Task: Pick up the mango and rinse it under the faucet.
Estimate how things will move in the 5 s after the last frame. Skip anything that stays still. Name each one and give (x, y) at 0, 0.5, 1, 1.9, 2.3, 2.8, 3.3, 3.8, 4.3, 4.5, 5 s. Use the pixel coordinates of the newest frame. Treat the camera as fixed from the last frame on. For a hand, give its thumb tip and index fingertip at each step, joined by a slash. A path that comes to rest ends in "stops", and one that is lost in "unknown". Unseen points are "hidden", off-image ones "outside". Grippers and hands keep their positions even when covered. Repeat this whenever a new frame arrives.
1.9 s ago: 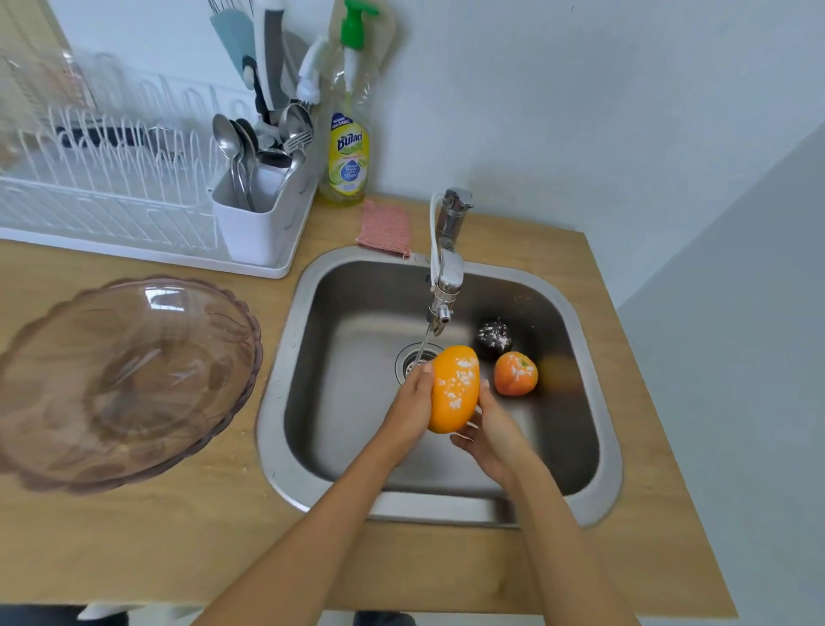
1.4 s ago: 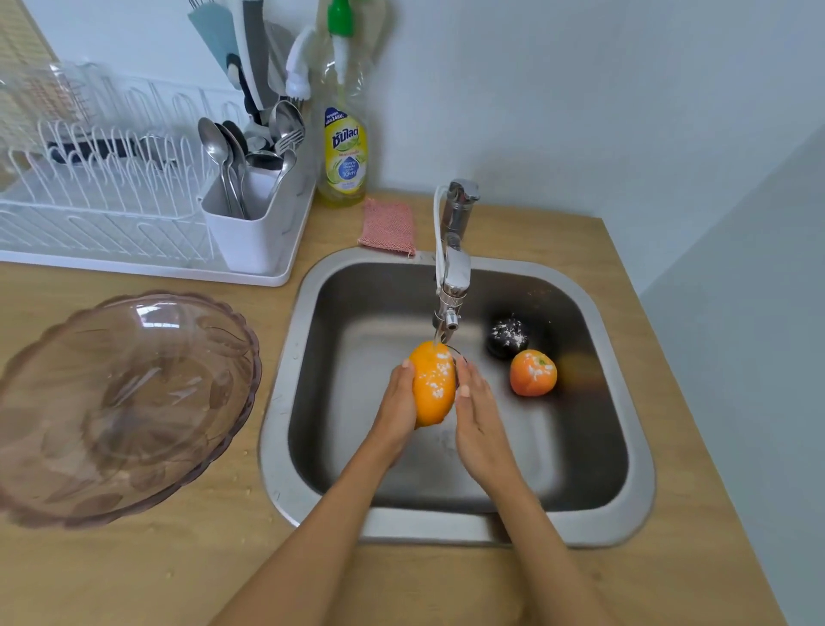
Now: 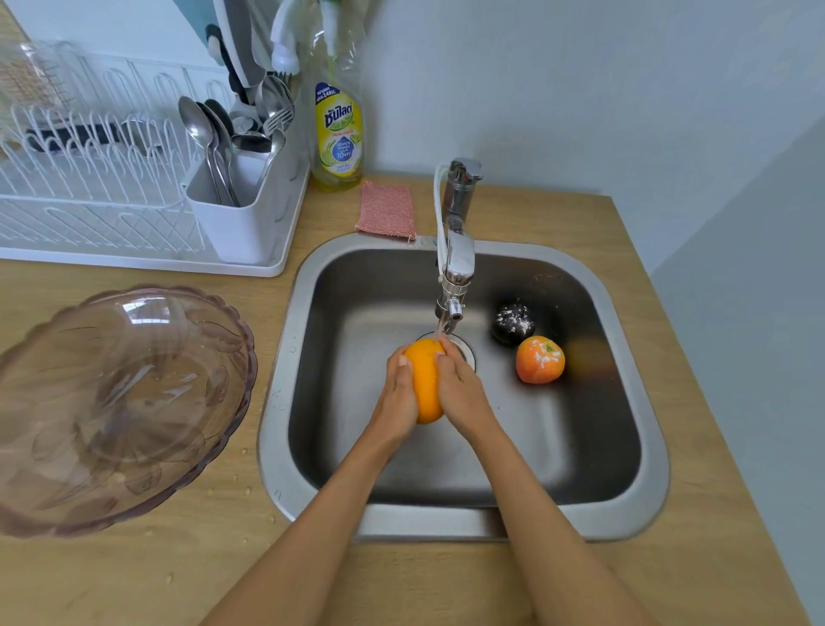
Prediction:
yellow mango: (424, 381) (432, 384) (423, 373) (435, 389) (443, 384) (434, 378) (417, 383) (427, 392) (429, 396) (415, 387) (434, 394)
left hand: (408, 355)/(407, 341) (415, 358)/(415, 343) (404, 352)/(403, 334) (431, 335)/(420, 349) (435, 348)/(426, 347) (409, 352)/(409, 346) (397, 345)/(394, 347) (411, 352)/(417, 356) (412, 351)/(420, 356) (397, 346)/(403, 351) (413, 359)/(412, 354)
right hand: (441, 349)/(439, 328) (436, 360)/(445, 337) (453, 358)/(444, 360) (459, 365)/(458, 351) (473, 363)/(468, 353) (454, 364)/(445, 366) (437, 372)/(434, 351) (440, 358)/(430, 336) (437, 354)/(430, 333) (427, 351)/(429, 330) (458, 369)/(442, 378)

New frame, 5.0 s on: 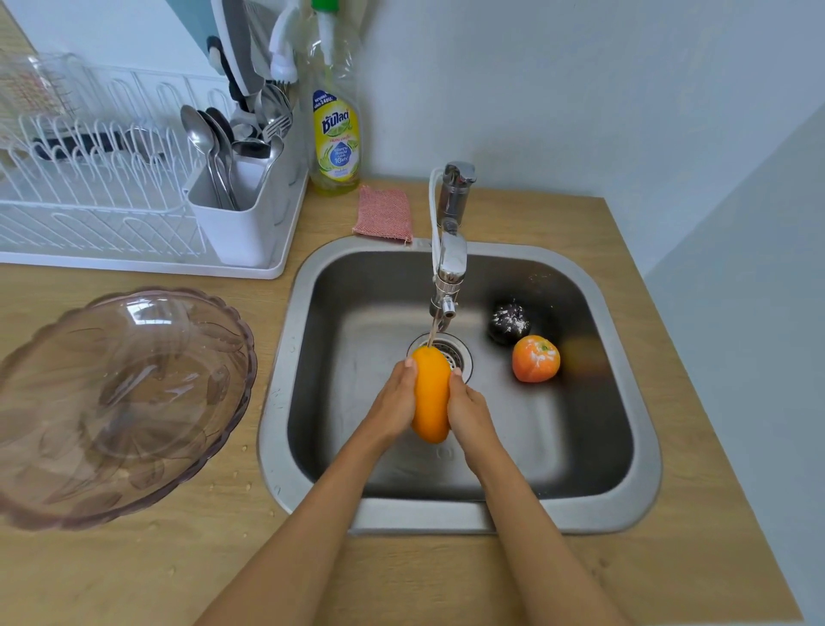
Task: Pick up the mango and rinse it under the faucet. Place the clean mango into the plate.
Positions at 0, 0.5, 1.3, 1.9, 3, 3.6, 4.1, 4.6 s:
yellow mango: (431, 392) (425, 391) (430, 385) (419, 384) (387, 401) (246, 320) (154, 371) (93, 401)
left hand: (410, 358)/(409, 354) (414, 347)/(414, 352) (415, 334)/(419, 345) (397, 361)/(395, 368) (366, 366)/(369, 370) (196, 295)/(216, 304) (102, 354)/(124, 365) (32, 387)/(56, 408)
right hand: (454, 368)/(439, 377) (429, 381)/(435, 358) (441, 375)/(450, 357) (419, 384)/(442, 360) (403, 376)/(395, 394) (277, 290)/(269, 302) (177, 336)/(191, 333) (115, 367)/(135, 361)

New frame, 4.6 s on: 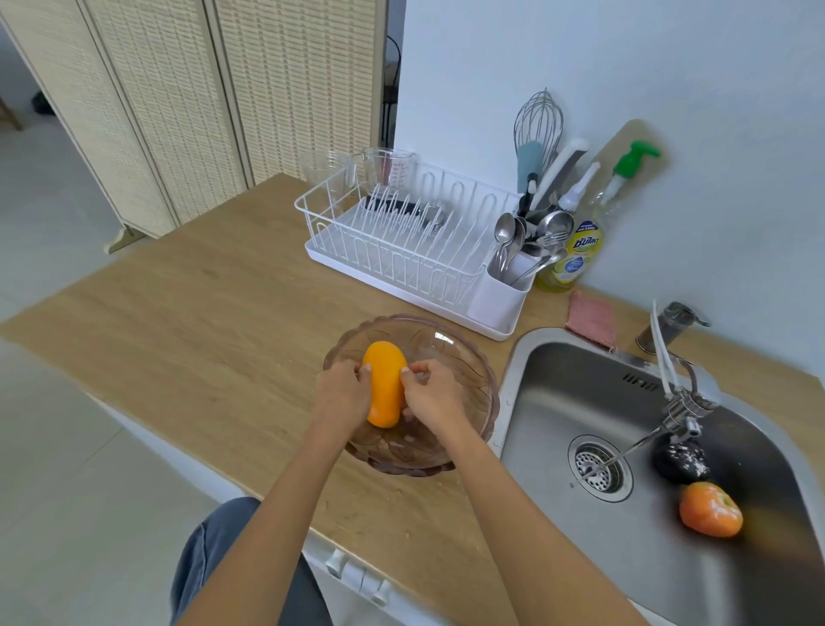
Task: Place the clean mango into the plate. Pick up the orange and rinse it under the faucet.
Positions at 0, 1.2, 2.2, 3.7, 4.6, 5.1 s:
round red-orange fruit: (710, 510) (710, 510) (713, 507) (631, 489) (608, 466) (611, 468)
left hand: (362, 360)/(358, 378) (570, 453)/(561, 411) (708, 500)/(684, 479) (631, 450)/(619, 448) (609, 439)/(612, 445) (602, 436)/(611, 441)
right hand: (404, 366)/(408, 366) (601, 478)/(604, 457) (743, 518)/(748, 517) (664, 489)/(633, 485) (629, 452)/(618, 450) (626, 454)/(617, 455)

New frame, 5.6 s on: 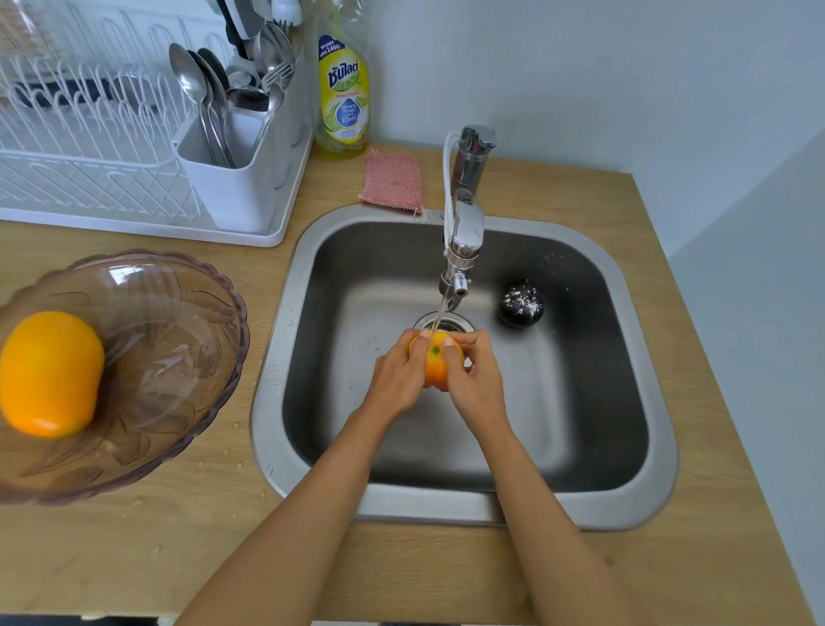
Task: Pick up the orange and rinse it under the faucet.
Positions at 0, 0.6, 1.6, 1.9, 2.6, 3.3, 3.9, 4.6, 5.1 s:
round red-orange fruit: (437, 359) (435, 360) (424, 356) (432, 355) (424, 364) (434, 357) (424, 346) (430, 350) (462, 352)
left hand: (425, 330)/(432, 333) (413, 329)/(422, 348) (413, 324)/(418, 334) (427, 334)/(428, 330) (405, 321)/(422, 354) (424, 331)/(424, 329) (398, 318)/(404, 326) (413, 326)/(418, 337) (464, 353)/(452, 321)
right hand: (446, 340)/(448, 340) (437, 351)/(443, 342) (437, 349)/(426, 325) (451, 337)/(433, 332) (434, 354)/(428, 330) (447, 338)/(438, 334) (441, 317)/(427, 310) (448, 329)/(437, 325) (487, 337)/(450, 363)

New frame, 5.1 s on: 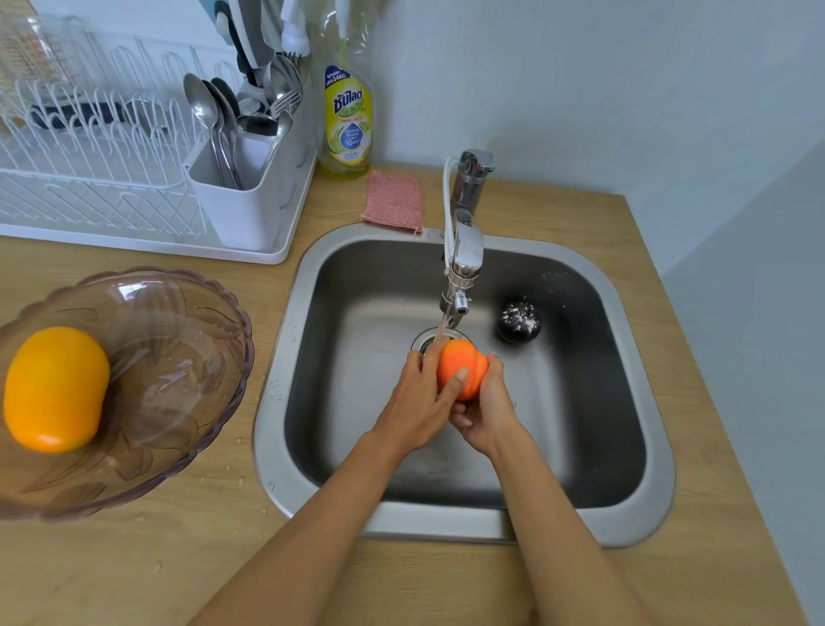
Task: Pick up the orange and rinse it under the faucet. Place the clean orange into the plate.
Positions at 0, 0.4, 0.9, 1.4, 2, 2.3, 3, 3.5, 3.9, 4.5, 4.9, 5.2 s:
round red-orange fruit: (462, 368) (438, 376) (433, 378) (443, 387) (444, 406) (441, 403) (289, 287) (168, 285) (178, 300) (177, 305) (174, 304) (159, 308)
left hand: (464, 369)/(451, 337) (411, 339)/(424, 378) (426, 355)/(426, 367) (418, 363)/(431, 358) (409, 384)/(425, 397) (405, 380)/(422, 399) (190, 272)/(221, 281) (50, 281)/(90, 289) (95, 311)/(88, 293) (99, 316)/(90, 298) (97, 319)/(86, 298) (76, 306)/(63, 277)
right hand: (486, 353)/(450, 379) (465, 351)/(443, 354) (454, 360)/(441, 347) (466, 369)/(448, 370) (458, 412)/(446, 383) (457, 398)/(444, 383) (297, 268)/(298, 287) (135, 276)/(169, 267) (153, 289)/(183, 280) (151, 290)/(184, 291) (145, 289)/(181, 289) (146, 289)/(177, 278)

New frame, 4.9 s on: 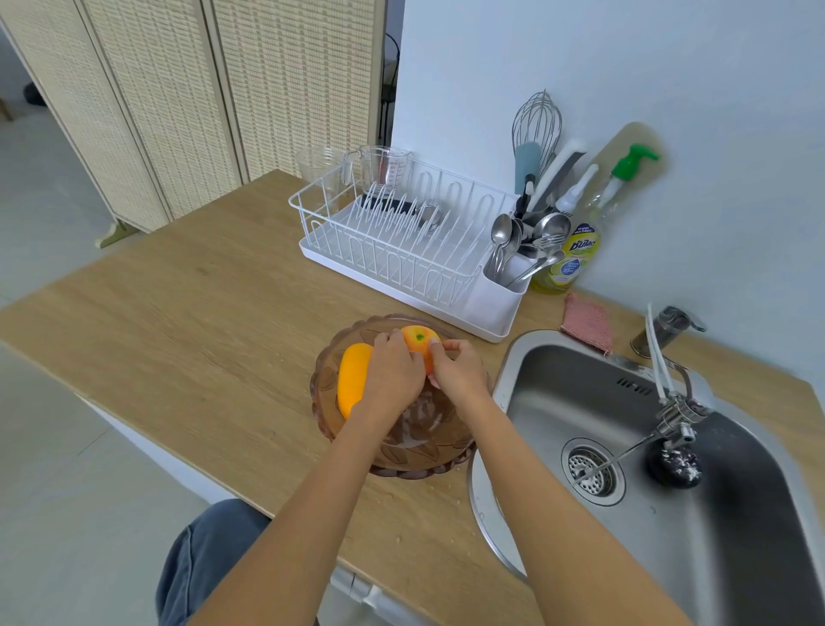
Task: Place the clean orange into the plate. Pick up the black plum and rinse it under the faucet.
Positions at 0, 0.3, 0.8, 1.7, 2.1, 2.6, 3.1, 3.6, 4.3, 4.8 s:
black plum: (675, 466) (675, 466) (675, 466) (675, 466) (680, 463) (681, 502) (657, 522) (629, 515) (586, 483) (589, 480)
left hand: (410, 347)/(396, 329) (411, 336)/(400, 315) (586, 437)/(569, 424) (674, 498)/(659, 455) (676, 477)/(654, 431) (695, 528)/(668, 484) (685, 567)/(652, 498) (658, 565)/(631, 486) (609, 524)/(595, 461) (615, 516)/(595, 460)
right hand: (434, 336)/(441, 341) (448, 339)/(454, 335) (626, 468)/(619, 461) (716, 501)/(717, 497) (706, 472)/(698, 472) (718, 513)/(687, 511) (706, 548)/(679, 539) (673, 499)/(640, 502) (610, 458)/(603, 475) (611, 458)/(600, 465)

